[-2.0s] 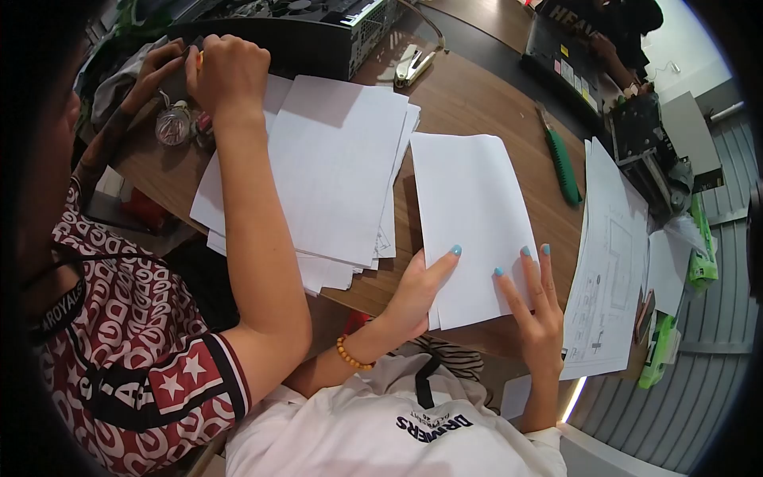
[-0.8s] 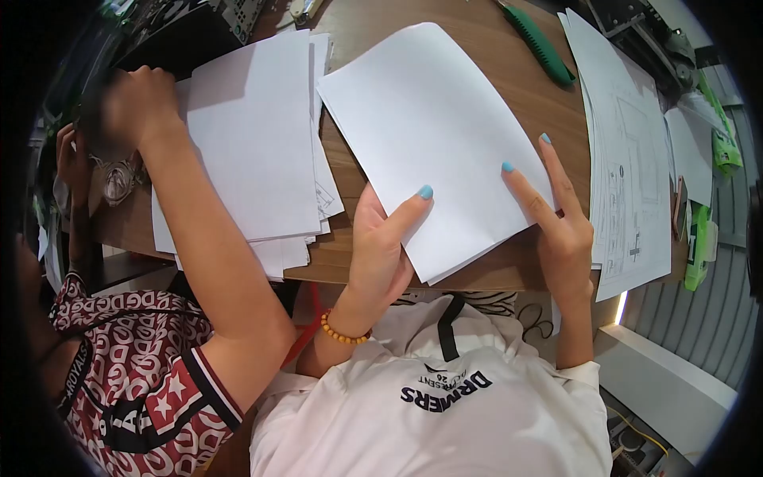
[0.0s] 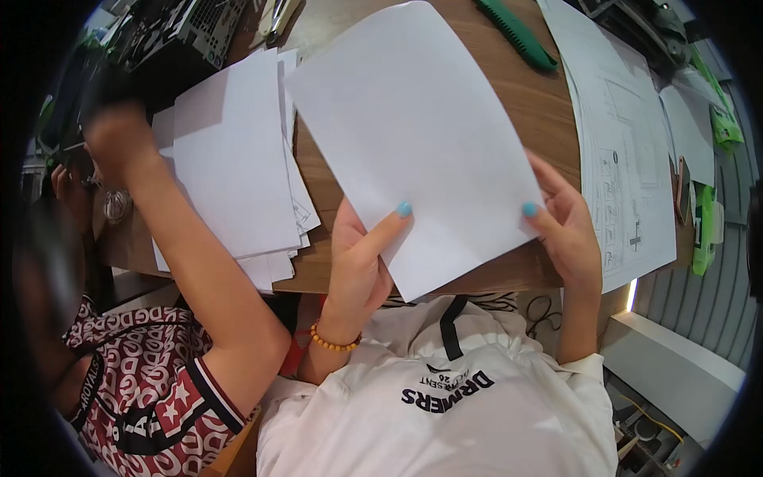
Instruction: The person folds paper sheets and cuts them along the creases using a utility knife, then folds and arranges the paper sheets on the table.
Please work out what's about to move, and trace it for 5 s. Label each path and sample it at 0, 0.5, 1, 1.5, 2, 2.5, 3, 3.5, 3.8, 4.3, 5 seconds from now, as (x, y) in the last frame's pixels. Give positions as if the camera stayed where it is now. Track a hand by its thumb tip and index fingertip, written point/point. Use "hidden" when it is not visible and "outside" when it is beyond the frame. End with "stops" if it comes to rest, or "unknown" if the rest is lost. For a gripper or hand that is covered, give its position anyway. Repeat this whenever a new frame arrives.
folded white paper sheets: (415, 149) (446, 99) (420, 86) (408, 87) (409, 99) (411, 113) (421, 109) (425, 121) stops
green utility knife: (514, 30) (514, 30) (514, 30) (514, 30) (514, 30) (514, 30) (514, 30) (514, 30) (514, 30) (508, 24) (548, 272)
left hand: (400, 211)/(392, 171) (408, 212)/(406, 169) (385, 198)/(393, 156) (364, 191)/(372, 157) (365, 196)/(368, 163) (461, 225)/(475, 158) (458, 219)/(474, 166) (456, 219)/(481, 166) (456, 219)/(481, 165) (457, 212)/(474, 164) (422, 216)/(454, 170)
right hand: (525, 207)/(513, 157) (531, 164)/(521, 140) (519, 162)/(512, 132) (502, 177)/(493, 140) (509, 180)/(492, 156) (519, 182)/(503, 154) (480, 163)/(487, 113) (456, 53)/(458, 24) (449, 65)/(461, 12) (506, 33)/(508, 7) (561, 295)/(571, 262)

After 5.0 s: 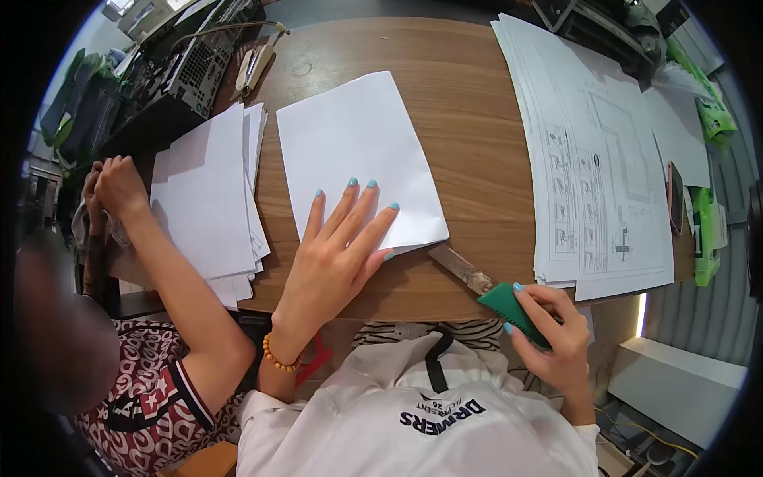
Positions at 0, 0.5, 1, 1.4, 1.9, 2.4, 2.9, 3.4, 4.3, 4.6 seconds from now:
folded white paper sheets: (360, 171) (361, 167) (362, 167) (361, 168) (361, 168) (361, 168) (361, 168) (353, 187) (348, 222) (349, 223)
green utility knife: (503, 303) (487, 285) (488, 283) (479, 277) (507, 274) (515, 286) (496, 277) (499, 284) (484, 322) (478, 318)
left hand: (366, 251)/(391, 207) (372, 253)/(405, 221) (372, 255)/(403, 224) (367, 255)/(402, 225) (375, 256)/(406, 227) (386, 265)/(414, 234) (392, 268)/(406, 238) (422, 239)/(416, 185) (409, 255)/(402, 196) unknown
right hand: (515, 326)/(520, 292) (498, 311)/(506, 278) (505, 310)/(511, 276) (497, 304)/(503, 271) (521, 303)/(527, 269) (524, 313)/(530, 278) (512, 294)/(514, 262) (516, 307)/(516, 277) (500, 347)/(500, 315) (493, 342)/(495, 310)

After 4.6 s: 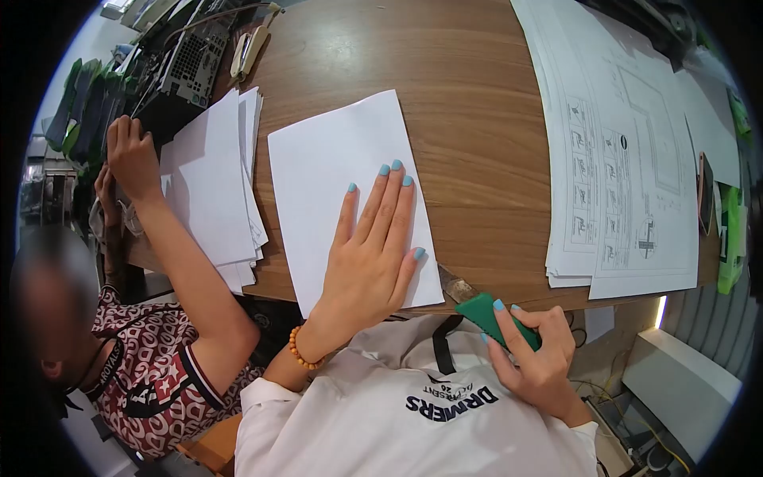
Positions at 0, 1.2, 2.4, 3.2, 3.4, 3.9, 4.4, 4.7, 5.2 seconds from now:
folded white paper sheets: (352, 206) (353, 209) (344, 214) (365, 197) (371, 196) (374, 199) stops
green utility knife: (483, 312) (450, 202) (508, 123) (508, 123) (487, 108) (553, 227) (557, 237) (560, 228) (583, 220)
right hand: (497, 339)/(500, 308) (463, 236)/(469, 193) (436, 261)/(425, 182) (480, 178)/(465, 186) (501, 113)/(514, 84) (564, 253)/(573, 215) (569, 264)/(576, 228) (570, 261)/(582, 221) (586, 247)/(602, 207)

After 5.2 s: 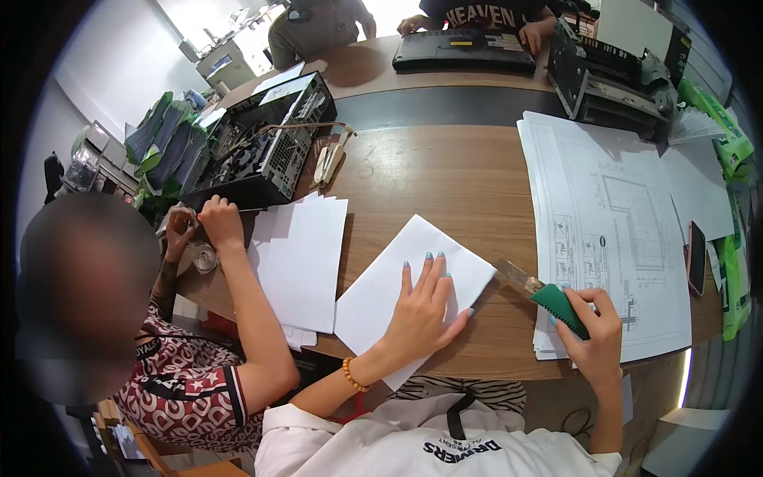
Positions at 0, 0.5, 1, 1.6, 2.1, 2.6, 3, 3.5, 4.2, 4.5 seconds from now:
green utility knife: (553, 302) (569, 305) (539, 311) (537, 306) (525, 281) (527, 276) (515, 255) (522, 257) (520, 246) (522, 241)
left hand: (461, 311)/(449, 282) (432, 291)/(436, 290) (447, 300)/(444, 303) (452, 306)/(453, 267) (455, 308)/(444, 264) (458, 306)/(442, 263) (457, 306)/(452, 262) unknown
right hand: (562, 324)/(570, 291) (579, 328)/(587, 296) (557, 334)/(561, 298) (554, 327)/(554, 295) (536, 299)/(537, 272) (542, 291)/(541, 262) (530, 267)/(523, 240) (540, 268)/(530, 242) (538, 258)/(529, 233) (541, 253)/(532, 229)

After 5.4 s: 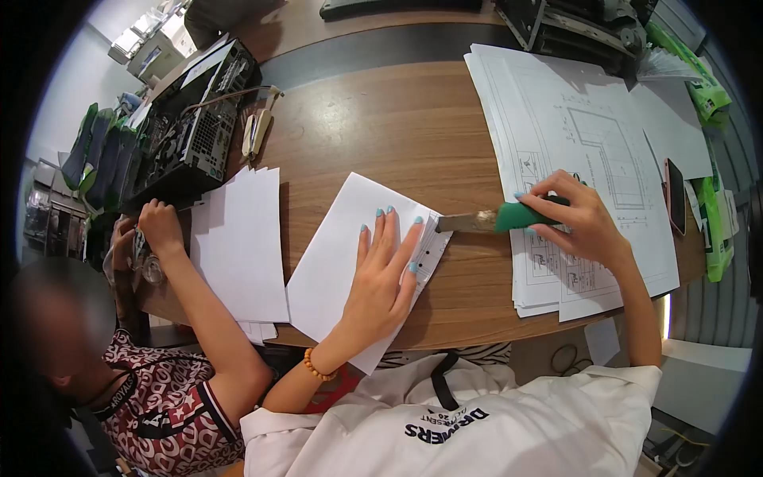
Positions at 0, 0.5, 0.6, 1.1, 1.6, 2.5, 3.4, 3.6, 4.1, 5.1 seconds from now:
folded white paper sheets: (366, 270) (365, 270) (365, 270) (364, 270) (362, 271) (368, 273) (368, 274) (370, 272) (382, 268) (414, 263)
green utility knife: (516, 216) (456, 191) (439, 186) (395, 134) (547, 168) (550, 239) (527, 249) (521, 251) (508, 256) (555, 285)
left hand: (403, 272)/(414, 225) (421, 279)/(442, 242) (423, 278)/(442, 242) (428, 282)/(427, 231) (424, 279)/(414, 232) (430, 285)/(428, 250) (417, 276)/(408, 284) (422, 278)/(411, 285) (431, 289)/(419, 289) (453, 295)/(452, 296)
right hand: (534, 229)/(523, 202) (476, 200)/(461, 175) (458, 195)/(443, 170) (422, 148)/(413, 122) (561, 189)/(559, 153) (563, 256)/(565, 226) (551, 263)/(550, 229) (546, 263)/(545, 234) (534, 277)/(531, 247) (573, 317)/(576, 279)

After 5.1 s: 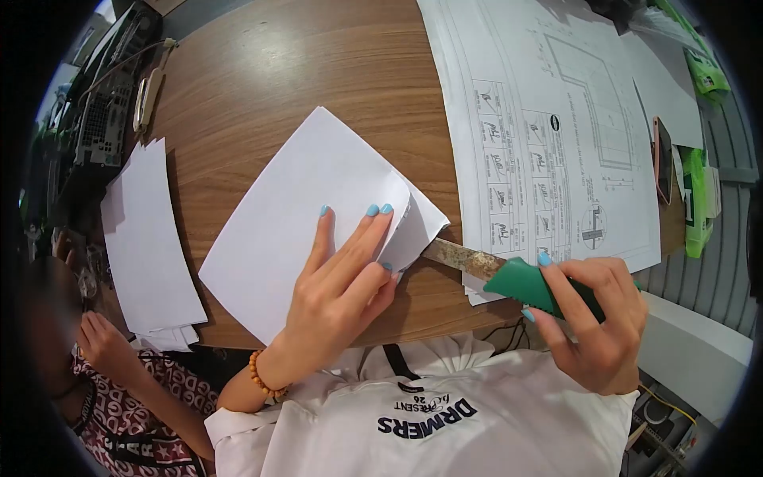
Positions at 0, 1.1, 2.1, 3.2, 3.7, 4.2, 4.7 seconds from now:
folded white paper sheets: (322, 236) (324, 233) (309, 236) (292, 249) (266, 248) (141, 261) (128, 259)
green utility knife: (521, 281) (517, 237) (489, 207) (356, 47) (368, 48) stops
left hand: (379, 274)/(374, 280) (393, 279)/(410, 236) (377, 273)/(395, 228) (390, 276)/(386, 225) (343, 328)/(302, 313) (281, 444)/(268, 458) (163, 303)/(163, 292)
right hand: (542, 312)/(552, 269) (534, 258)/(541, 221) (501, 225)/(505, 190) (368, 52)/(361, 14) (337, 198)/(330, 175) (184, 277)/(166, 270) (199, 291)/(176, 274)

